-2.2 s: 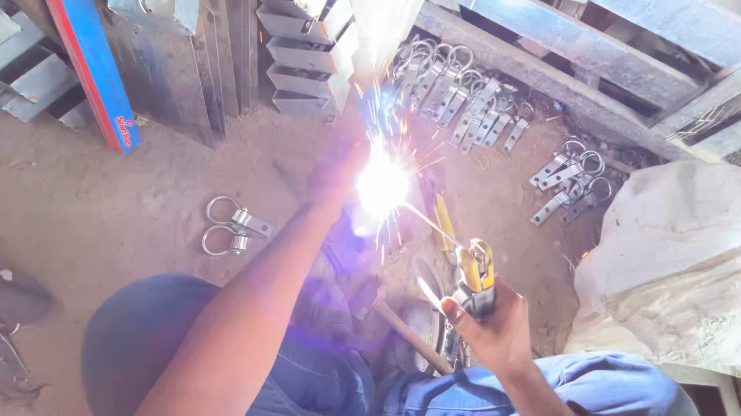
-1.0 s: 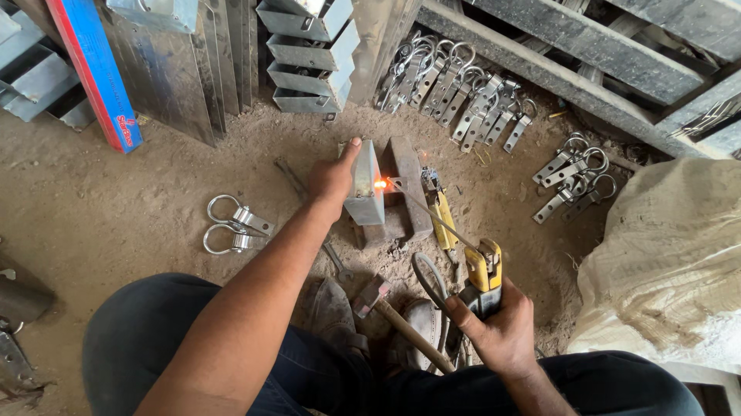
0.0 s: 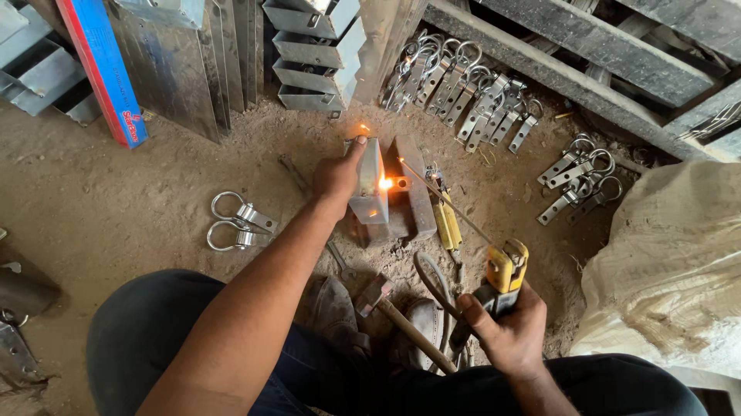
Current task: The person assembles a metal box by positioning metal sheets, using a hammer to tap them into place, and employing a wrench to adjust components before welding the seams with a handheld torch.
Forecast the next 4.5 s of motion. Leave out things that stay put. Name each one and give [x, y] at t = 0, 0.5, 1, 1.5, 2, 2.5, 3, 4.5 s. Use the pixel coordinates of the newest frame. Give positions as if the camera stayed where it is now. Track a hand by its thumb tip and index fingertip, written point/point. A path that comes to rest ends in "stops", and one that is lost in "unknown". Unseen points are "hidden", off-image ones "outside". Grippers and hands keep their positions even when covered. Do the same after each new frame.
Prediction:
galvanized metal box with tab: [368, 181] [368, 185] [351, 185] [342, 195] [343, 202] [352, 206] stops
yellow welding electrode holder: [502, 281] [501, 276] [516, 264] [512, 259] [464, 252] [446, 249] stops
left hand: [363, 140]/[356, 175] [362, 143]/[355, 178] [315, 143]/[320, 167] [298, 165]/[316, 179] [305, 191]/[316, 205] [317, 197]/[328, 209] [310, 203]/[324, 213] [306, 204]/[321, 215]
right hand: [466, 302]/[482, 290] [466, 298]/[482, 286] [478, 284]/[491, 286] [478, 279]/[484, 278] [440, 273]/[440, 275] [423, 271]/[430, 272] [428, 272]/[434, 269] [418, 268]/[427, 274]

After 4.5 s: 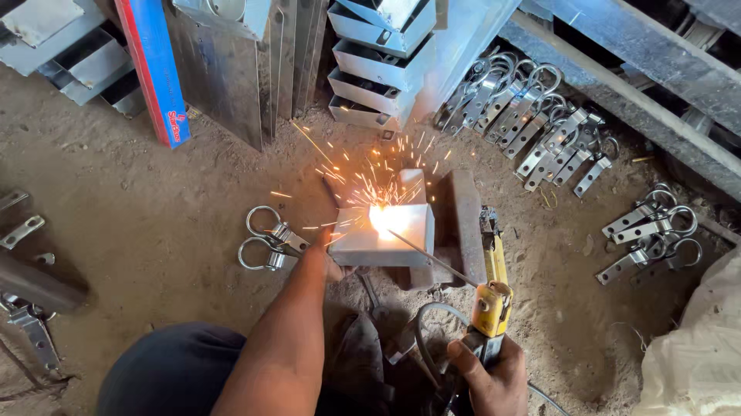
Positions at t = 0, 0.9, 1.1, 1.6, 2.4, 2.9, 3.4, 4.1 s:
yellow welding electrode holder: [489, 321] [494, 318] [491, 318] [492, 319] [503, 315] [497, 316] [537, 322] [537, 318]
left hand: [334, 222]/[347, 234] [347, 215]/[357, 230] [341, 219]/[353, 232] [348, 219]/[359, 232] [346, 212]/[361, 233] [345, 220]/[356, 231] [347, 212]/[361, 230] [342, 208]/[358, 222]
right hand: [453, 346]/[462, 348] [460, 345]/[469, 345] [459, 344]/[464, 348] [460, 342]/[465, 343] [467, 341]/[475, 336] [464, 345]/[469, 348] [495, 343]/[499, 339] [493, 338]/[497, 336]

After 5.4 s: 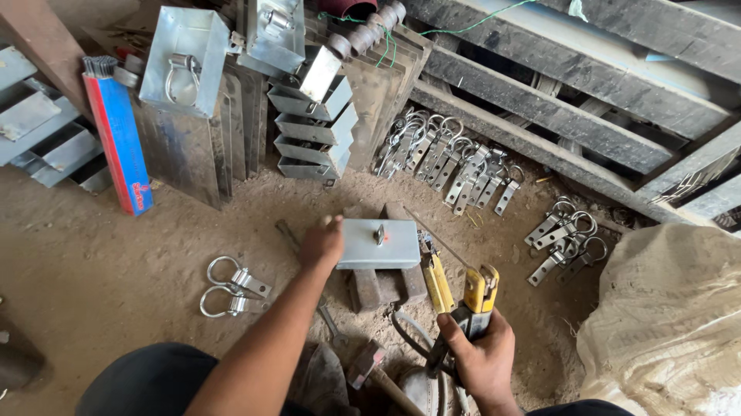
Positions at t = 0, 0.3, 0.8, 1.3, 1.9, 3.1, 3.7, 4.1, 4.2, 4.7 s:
galvanized metal box with tab: [377, 244] [384, 244] [378, 240] [371, 224] [375, 237] stops
yellow welding electrode holder: [478, 302] [483, 304] [482, 300] [496, 304] [467, 322] [451, 332] [447, 331] [440, 328] [438, 327] [452, 325]
left hand: [343, 218]/[334, 224] [355, 217]/[336, 206] [333, 212]/[345, 225] [325, 205]/[342, 208] [345, 237]/[347, 246] [339, 245]/[346, 257] [341, 246]/[347, 254] [341, 243]/[345, 252] [340, 241]/[345, 249] [338, 241]/[341, 239]
right hand: [443, 317]/[458, 319] [449, 319]/[464, 320] [446, 314]/[458, 316] [456, 320]/[469, 320] [435, 344]/[454, 346] [419, 351]/[437, 345] [415, 350]/[437, 344] [410, 351]/[435, 346] [409, 351]/[434, 350] [419, 347]/[440, 340]

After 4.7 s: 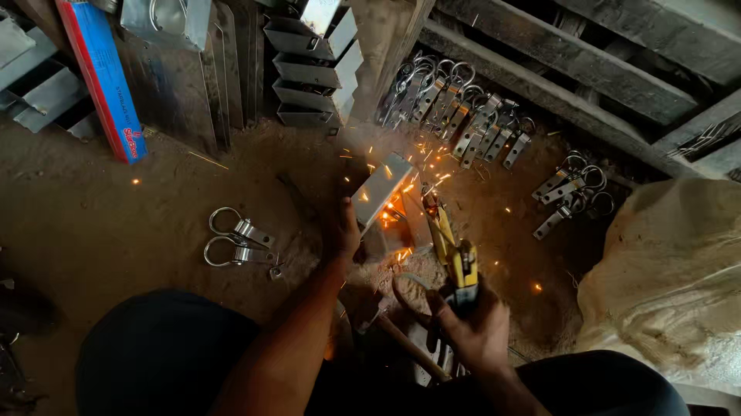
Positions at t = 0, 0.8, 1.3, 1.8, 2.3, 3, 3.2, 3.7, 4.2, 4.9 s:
yellow welding electrode holder: [463, 277] [456, 285] [451, 281] [451, 280] [450, 279] [481, 266] [483, 267] [462, 269] [460, 269] [482, 267]
left hand: [346, 198]/[347, 197] [348, 198]/[354, 211] [348, 197]/[355, 212] [349, 200]/[353, 203] [352, 192]/[357, 205] [349, 196]/[355, 207] [346, 195]/[354, 207] [345, 196]/[355, 204] [350, 186]/[353, 191] [348, 198]/[356, 208]
right hand: [430, 299]/[450, 292] [424, 302]/[445, 299] [421, 301]/[444, 302] [422, 300]/[444, 294] [423, 298]/[443, 291] [446, 283]/[464, 283] [446, 285]/[466, 285] [431, 291]/[453, 296] [430, 291]/[451, 289] [447, 284]/[464, 286]

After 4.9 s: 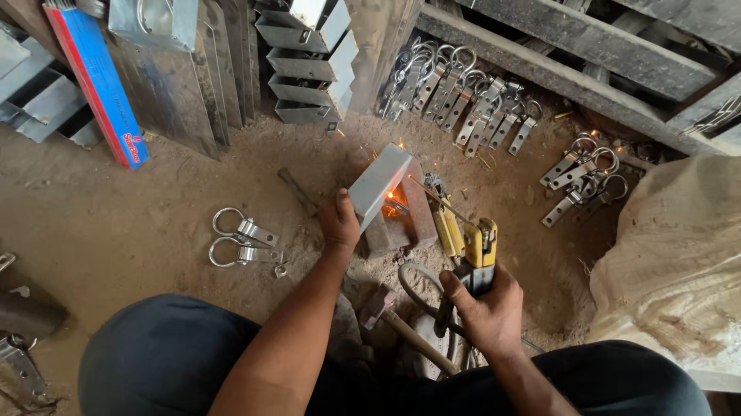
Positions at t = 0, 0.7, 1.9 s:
yellow welding electrode holder: [480, 257] [488, 255] [452, 257]
left hand: [343, 191]/[353, 200] [323, 182]/[342, 184] [326, 214]/[359, 195]
right hand: [445, 275]/[463, 276] [451, 273]/[468, 276] [423, 278]/[444, 279]

